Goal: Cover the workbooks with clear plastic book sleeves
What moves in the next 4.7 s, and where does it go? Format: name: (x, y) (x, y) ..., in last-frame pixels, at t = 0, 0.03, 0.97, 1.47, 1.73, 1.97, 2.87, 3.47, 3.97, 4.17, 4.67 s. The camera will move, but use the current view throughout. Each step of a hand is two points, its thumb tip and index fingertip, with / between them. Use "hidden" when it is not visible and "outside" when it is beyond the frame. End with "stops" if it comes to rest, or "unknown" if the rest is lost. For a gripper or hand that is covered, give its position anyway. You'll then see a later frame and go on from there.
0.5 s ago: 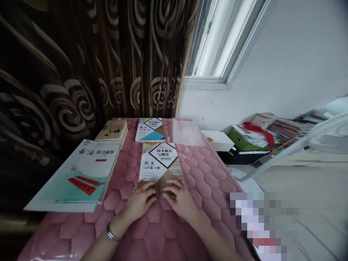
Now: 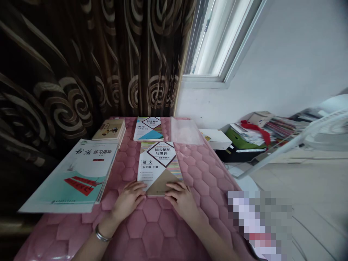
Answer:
white and brown Chinese workbook: (159, 165) (159, 165) (160, 166) (154, 182) (156, 173) (159, 166) (159, 163) stops
left hand: (144, 196)/(147, 196) (142, 196)/(145, 196) (140, 179)/(139, 175) unknown
right hand: (168, 195)/(165, 196) (169, 195)/(167, 196) (190, 186)/(181, 182) (180, 165)/(178, 163) (183, 165)/(183, 162) (187, 170)/(186, 165) (187, 170)/(185, 165) (191, 177)/(187, 175) (156, 182)/(155, 182) (163, 180)/(162, 181) (187, 178)/(183, 178)

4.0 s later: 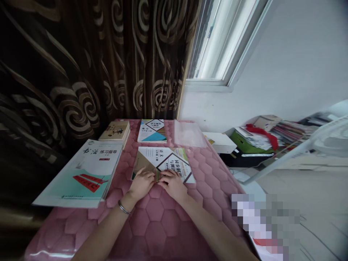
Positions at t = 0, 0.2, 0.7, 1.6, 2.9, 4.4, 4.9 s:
left hand: (153, 181)/(156, 183) (147, 180)/(150, 182) (133, 178)/(137, 180) (155, 179)/(159, 181) (163, 179)/(168, 175) (137, 166)/(142, 166) (139, 176)/(142, 172)
right hand: (159, 182)/(157, 183) (166, 181)/(164, 181) (189, 179)/(185, 180) (160, 181)/(159, 181) (185, 164)/(179, 164) (178, 169)/(173, 162) (179, 170)/(174, 164)

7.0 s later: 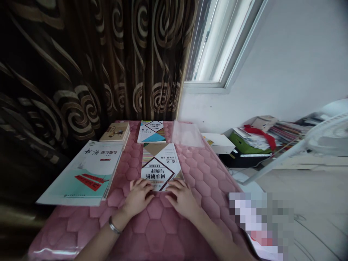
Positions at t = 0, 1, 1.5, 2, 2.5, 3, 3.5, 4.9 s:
white and brown Chinese workbook: (160, 165) (160, 165) (160, 165) (157, 174) (163, 161) stops
left hand: (150, 194)/(154, 192) (140, 191)/(143, 192) (143, 175)/(142, 173) (137, 162)/(140, 162) (148, 146)/(152, 146) (145, 166)/(150, 166) (154, 178)/(156, 181) (156, 179)/(158, 181)
right hand: (170, 194)/(166, 191) (187, 190)/(180, 190) (182, 173)/(179, 169) (178, 182)/(175, 182) (187, 166)/(183, 162) (187, 167)/(184, 162) (159, 179)/(158, 181) (161, 181)/(160, 182)

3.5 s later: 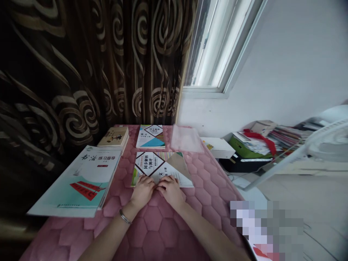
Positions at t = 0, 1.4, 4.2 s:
white and brown Chinese workbook: (160, 167) (160, 167) (160, 175)
left hand: (153, 185)/(155, 188) (155, 186)/(157, 188) (148, 173)/(145, 174)

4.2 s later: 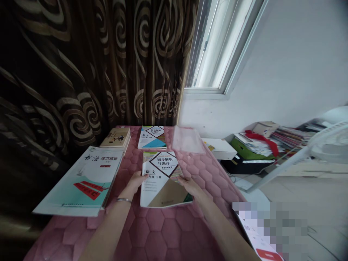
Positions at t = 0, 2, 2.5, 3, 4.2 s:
white and brown Chinese workbook: (162, 176) (171, 155) (167, 151) (164, 187) (96, 180)
left hand: (150, 174)/(147, 175) (145, 158)/(148, 155) (143, 156)/(145, 156) (144, 182)/(143, 176) (68, 176)/(71, 172)

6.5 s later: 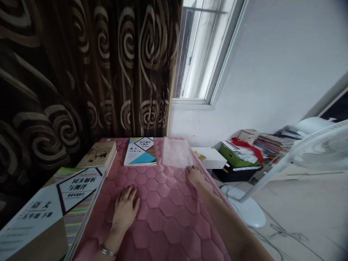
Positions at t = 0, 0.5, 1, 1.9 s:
clear plastic book sleeve: (178, 154) (176, 156) (181, 162) (154, 210)
left hand: (136, 198)/(136, 189) (136, 199)/(136, 189) (135, 196)/(136, 191) (110, 213)/(110, 206)
right hand: (188, 169)/(187, 168) (190, 167)/(196, 167) (193, 153)/(192, 153) (192, 203)/(190, 196)

